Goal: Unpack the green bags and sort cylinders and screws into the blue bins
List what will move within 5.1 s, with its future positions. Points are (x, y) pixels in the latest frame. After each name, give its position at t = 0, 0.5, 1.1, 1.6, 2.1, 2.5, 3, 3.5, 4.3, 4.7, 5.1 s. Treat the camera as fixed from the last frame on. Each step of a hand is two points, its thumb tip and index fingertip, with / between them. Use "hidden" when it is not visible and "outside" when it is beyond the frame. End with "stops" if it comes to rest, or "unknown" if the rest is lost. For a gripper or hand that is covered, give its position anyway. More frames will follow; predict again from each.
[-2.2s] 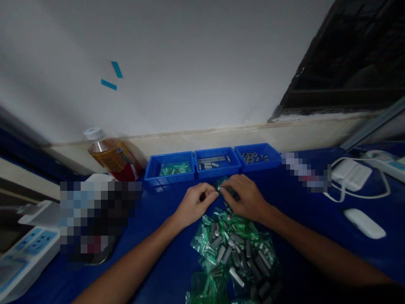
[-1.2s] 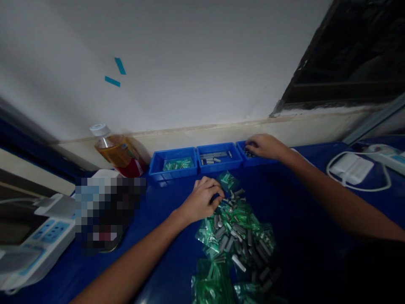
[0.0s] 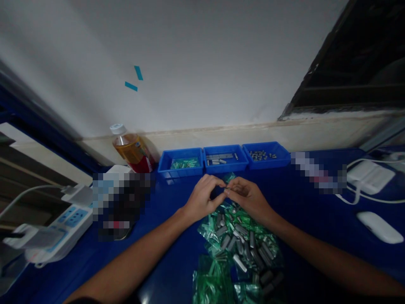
small green plastic bag: (230, 178) (230, 178) (230, 178) (230, 178) (230, 178) (231, 184) (244, 187) (236, 195) hidden hidden hidden
small metal screw: (225, 189) (225, 191) (226, 189) (250, 160) hidden hidden hidden hidden hidden hidden hidden
left hand: (226, 194)/(225, 190) (224, 191)/(224, 195) (224, 190)/(225, 189) (227, 192)/(229, 182) (225, 192)/(222, 192) (226, 187)/(225, 175) (231, 188)/(241, 185) (232, 178)/(236, 184) (181, 156)/(178, 150) (201, 159)/(198, 155) (214, 167)/(214, 164)
right hand: (224, 191)/(229, 191) (230, 194)/(226, 193) (230, 192)/(228, 190) (252, 161)/(252, 162) (263, 155)/(264, 155) (262, 149)/(266, 152) (245, 175)/(240, 193) (250, 193)/(236, 178) (216, 227)/(217, 208) (213, 222)/(210, 205) (217, 214)/(215, 213)

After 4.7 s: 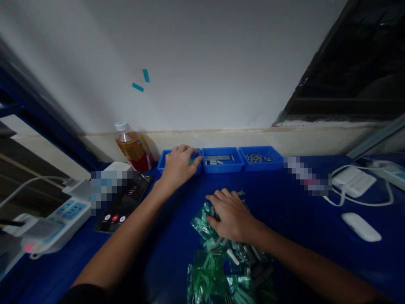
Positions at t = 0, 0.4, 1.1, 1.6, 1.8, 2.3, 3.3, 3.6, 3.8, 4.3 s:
small green plastic bag: hidden hidden (219, 164) (230, 165) (225, 163) (192, 157) hidden hidden hidden hidden
grey metal cylinder: hidden hidden (209, 200) (209, 200) (209, 200) (209, 200) (218, 177) (221, 170) (222, 170) hidden
left hand: (200, 157)/(197, 154) (212, 165)/(212, 163) (212, 158)/(219, 169) (226, 177)/(233, 167) (215, 158)/(222, 170) (184, 154)/(186, 154) (222, 178)/(230, 171) (221, 168)/(216, 172) (222, 171)/(218, 177) (201, 222)/(204, 212)
right hand: (209, 218)/(207, 202) (213, 210)/(211, 209) (229, 173)/(225, 174) (234, 159)/(228, 165) (230, 168)/(223, 163) (227, 181)/(219, 175) (224, 171)/(228, 175) (223, 177)/(222, 173) (225, 171)/(223, 172) (220, 161)/(219, 162)

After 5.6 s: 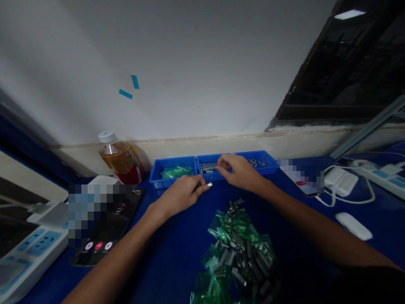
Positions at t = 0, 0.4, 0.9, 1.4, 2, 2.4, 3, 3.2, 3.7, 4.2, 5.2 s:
small green plastic bag: hidden hidden hidden hidden (218, 199) (231, 189) (209, 174) (189, 171) hidden hidden hidden
grey metal cylinder: (208, 185) (217, 190) (222, 178) hidden hidden hidden hidden hidden hidden hidden hidden
small metal screw: hidden hidden hidden hidden hidden hidden (221, 214) (221, 214) (232, 213) (242, 212) hidden
left hand: (208, 188)/(204, 192) (216, 193)/(216, 193) (217, 188)/(215, 194) (221, 218)/(221, 210) (210, 194)/(210, 197) (229, 204)/(230, 207) (208, 178)/(205, 179) (194, 176)/(195, 165) (216, 218)/(223, 219) (242, 207)/(238, 209) (221, 212)/(224, 215)
right hand: (216, 170)/(217, 169) (220, 194)/(220, 194) (223, 177)/(223, 176) (226, 166)/(226, 163) (225, 161)/(228, 166) (235, 186)/(233, 198) (243, 212)/(233, 206) (244, 209)/(237, 206) (240, 213)/(235, 212) (241, 214)/(239, 213) (261, 154)/(261, 154)

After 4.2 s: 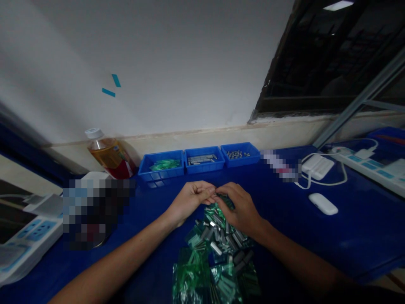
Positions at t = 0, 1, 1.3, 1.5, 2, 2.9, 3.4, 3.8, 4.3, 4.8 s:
left hand: (218, 191)/(217, 194) (204, 199)/(206, 201) (206, 193)/(204, 195) (206, 189)/(203, 189) (204, 186)/(200, 186) (202, 213)/(200, 216) (203, 203)/(200, 202) (208, 190)/(202, 185) (208, 199)/(212, 194) (206, 190)/(206, 189)
right hand: (218, 198)/(217, 196) (246, 146)/(246, 147) (246, 145)/(246, 145) (225, 171)/(224, 168) (206, 192)/(206, 192) (244, 156)/(245, 155) (230, 157)/(232, 157) (207, 194)/(203, 191) (242, 148)/(247, 149) (228, 162)/(230, 159)

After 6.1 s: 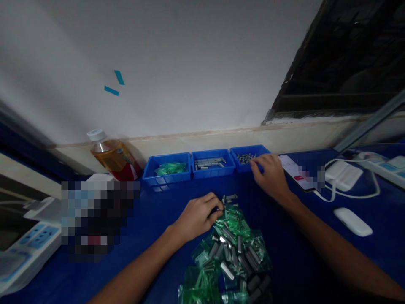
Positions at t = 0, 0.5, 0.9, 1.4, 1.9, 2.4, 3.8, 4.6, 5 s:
left hand: (220, 211)/(223, 211) (217, 203)/(216, 198) (220, 209)/(224, 203) (217, 205)/(220, 199) (214, 202)/(215, 199) (219, 201)/(217, 196) (223, 211)/(226, 212) (220, 205)/(223, 203) (225, 218)/(224, 216)
right hand: (250, 164)/(248, 166) (219, 207)/(218, 206) (240, 172)/(242, 181) (248, 161)/(250, 163) (233, 194)/(231, 192) (224, 202)/(223, 203) unknown

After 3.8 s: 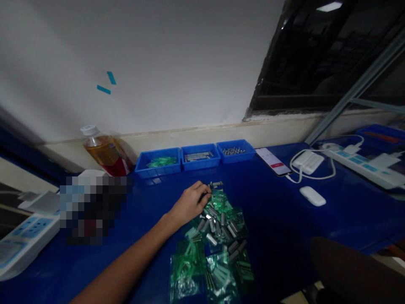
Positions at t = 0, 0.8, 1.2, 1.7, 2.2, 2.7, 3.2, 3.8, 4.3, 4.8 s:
left hand: (210, 195)/(212, 196) (207, 190)/(210, 189) (210, 197)/(210, 197) (209, 206)/(209, 195) (198, 220)/(205, 217) (199, 188)/(199, 187) (200, 185)/(200, 184) (201, 184)/(201, 184) (204, 187)/(206, 184) (203, 185)/(204, 188)

